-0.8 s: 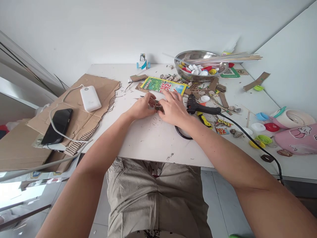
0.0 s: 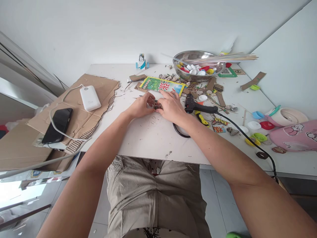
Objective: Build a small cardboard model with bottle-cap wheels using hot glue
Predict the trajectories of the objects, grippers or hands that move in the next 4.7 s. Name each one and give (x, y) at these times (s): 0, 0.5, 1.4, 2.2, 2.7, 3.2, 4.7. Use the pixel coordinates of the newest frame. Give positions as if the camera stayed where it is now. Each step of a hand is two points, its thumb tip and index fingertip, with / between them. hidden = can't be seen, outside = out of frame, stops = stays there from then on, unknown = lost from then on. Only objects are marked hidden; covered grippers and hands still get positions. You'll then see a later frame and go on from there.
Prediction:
left hand: (153, 112)/(153, 101) (151, 112)/(154, 101) (156, 110)/(154, 99) (148, 90)/(144, 95) (144, 82)/(140, 91) (154, 92)/(147, 97) (159, 110)/(157, 101)
right hand: (153, 110)/(153, 107) (168, 96)/(166, 90) (170, 98)/(164, 98) (168, 101)/(168, 105) (160, 103)/(165, 112) (160, 104)/(155, 109) (177, 90)/(173, 83)

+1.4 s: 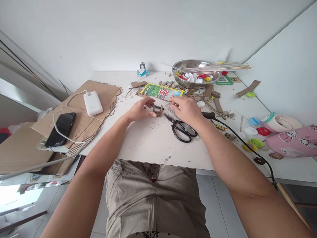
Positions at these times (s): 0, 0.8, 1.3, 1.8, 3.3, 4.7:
colorful printed cardboard sheet: (162, 93) (162, 93) (162, 93) (162, 93) (162, 93) (161, 75)
left hand: (156, 115)/(154, 105) (149, 96)/(144, 100) (144, 88)/(140, 97) (153, 98)/(147, 103) (158, 115)/(157, 106) (142, 94)/(141, 97)
right hand: (169, 104)/(164, 103) (167, 107)/(167, 110) (159, 109)/(164, 117) (159, 109)/(154, 114) (176, 96)/(172, 89) (166, 73)/(162, 73)

